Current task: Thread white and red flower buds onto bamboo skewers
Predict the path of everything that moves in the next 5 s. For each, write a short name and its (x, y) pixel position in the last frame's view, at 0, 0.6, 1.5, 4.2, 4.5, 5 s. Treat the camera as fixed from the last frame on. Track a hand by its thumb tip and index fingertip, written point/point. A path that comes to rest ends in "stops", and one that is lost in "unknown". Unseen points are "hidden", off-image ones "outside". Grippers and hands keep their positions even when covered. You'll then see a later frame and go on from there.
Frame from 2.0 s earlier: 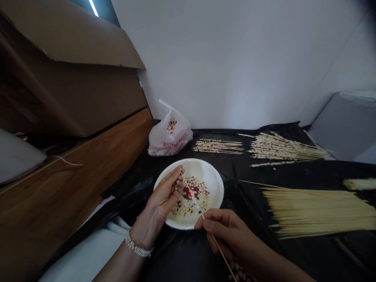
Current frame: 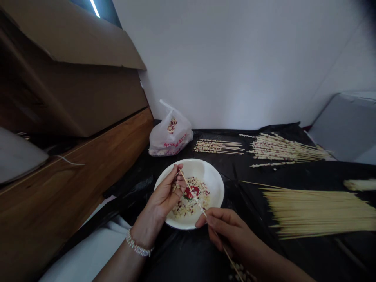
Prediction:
bamboo skewer with threaded buds: (206, 215) (206, 215) (205, 216) (209, 211) stops
handful of flower buds: (176, 187) (176, 187) (177, 187) (181, 189) (184, 195) (178, 187)
left hand: (180, 170)/(180, 166) (179, 171)/(179, 168) (182, 174)/(181, 166) (189, 175)/(188, 172) (194, 180)/(195, 178) (184, 181)/(183, 167)
right hand: (203, 213)/(196, 231) (203, 211)/(196, 227) (201, 215)/(195, 231) (205, 210)/(199, 222) stops

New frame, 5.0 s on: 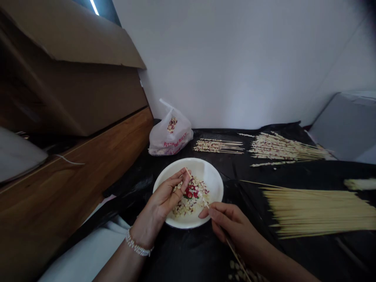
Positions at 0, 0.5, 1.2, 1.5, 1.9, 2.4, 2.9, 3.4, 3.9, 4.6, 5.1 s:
handful of flower buds: (178, 186) (175, 187) (176, 186) (177, 186) (177, 186) (176, 187) (177, 187) (182, 193) (185, 196) (176, 186) (180, 182)
left hand: (184, 181)/(183, 167) (177, 170)/(178, 167) unknown
right hand: (205, 207)/(201, 222) (203, 211)/(198, 226) (202, 212)/(196, 228) (202, 212)/(196, 226) (201, 212)/(196, 226) (203, 211)/(197, 225) (203, 211)/(197, 226) (205, 208)/(199, 225) (205, 208)/(199, 223) (204, 210)/(198, 226) (207, 214)/(201, 227)

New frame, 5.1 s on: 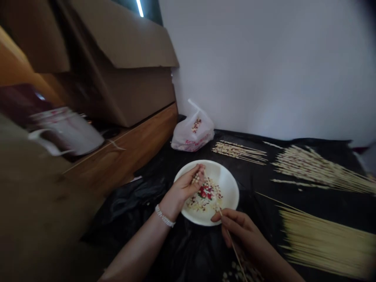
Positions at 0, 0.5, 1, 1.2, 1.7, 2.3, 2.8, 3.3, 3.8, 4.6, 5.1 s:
bamboo skewer with threaded buds: (222, 214) (220, 215) (221, 219) (222, 220) (230, 209) (232, 207) (232, 208) (228, 210) (222, 211) stops
handful of flower buds: (196, 179) (193, 176) (199, 176) (187, 176) (176, 170) (201, 176) (200, 173) (201, 176) stops
left hand: (196, 173)/(196, 163) (197, 167)/(199, 162) (202, 172)/(205, 162) (189, 169)/(194, 159) (179, 161)/(183, 153) (205, 168)/(207, 159) (205, 164)/(205, 155) (207, 169)/(205, 160) (206, 168)/(207, 160) (212, 167)/(210, 163) unknown
right hand: (218, 215)/(211, 223) (217, 218)/(210, 224) (218, 222)/(214, 224) (219, 223)/(215, 222) (226, 212)/(222, 215) (230, 208)/(224, 214) (231, 214)/(221, 221) (225, 210)/(220, 218) (221, 211)/(216, 220) stops

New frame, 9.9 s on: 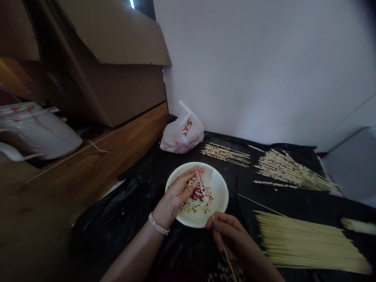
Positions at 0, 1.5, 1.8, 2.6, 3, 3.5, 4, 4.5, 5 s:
handful of flower buds: (191, 183) (190, 185) (190, 185) (190, 183) (188, 184) (190, 185) (195, 188) (196, 190) (191, 185)
left hand: (199, 176)/(198, 167) (198, 171)/(198, 168) (199, 171)/(197, 168) (195, 166)/(195, 166) (196, 171)/(192, 169) (200, 171)/(194, 171) (205, 178)/(201, 177) (207, 180)/(204, 179) (197, 184)/(193, 172)
right hand: (211, 218)/(207, 228) (210, 219)/(206, 228) (211, 218)/(206, 227) (212, 215)/(206, 223) (210, 217)/(204, 225) (209, 217)/(202, 224) (211, 213)/(204, 218) (211, 214)/(204, 221) (213, 212)/(206, 218)

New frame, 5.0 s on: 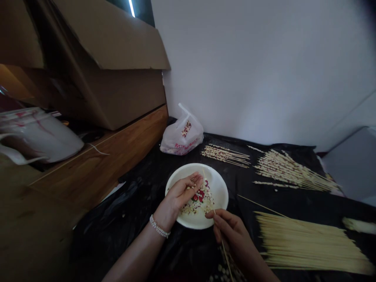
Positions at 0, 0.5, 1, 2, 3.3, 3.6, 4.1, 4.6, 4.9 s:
bamboo skewer with threaded buds: (215, 213) (213, 214) (213, 216) (208, 220) (209, 219) (210, 219) (210, 219) (213, 215) (216, 212)
left hand: (197, 186)/(192, 174) (196, 175)/(192, 168) (192, 174)/(192, 169) (195, 173)/(193, 167) (194, 171)/(192, 169) (195, 172)/(191, 171) (198, 172)/(192, 174) (204, 178)/(199, 178) (202, 178)/(201, 174)
right hand: (212, 213)/(206, 219) (211, 214)/(205, 221) (210, 215)/(203, 223) (206, 219)/(199, 227) (207, 219)/(200, 227) (207, 217)/(200, 226) (207, 217)/(201, 228) (210, 215)/(203, 223) (213, 212)/(206, 218)

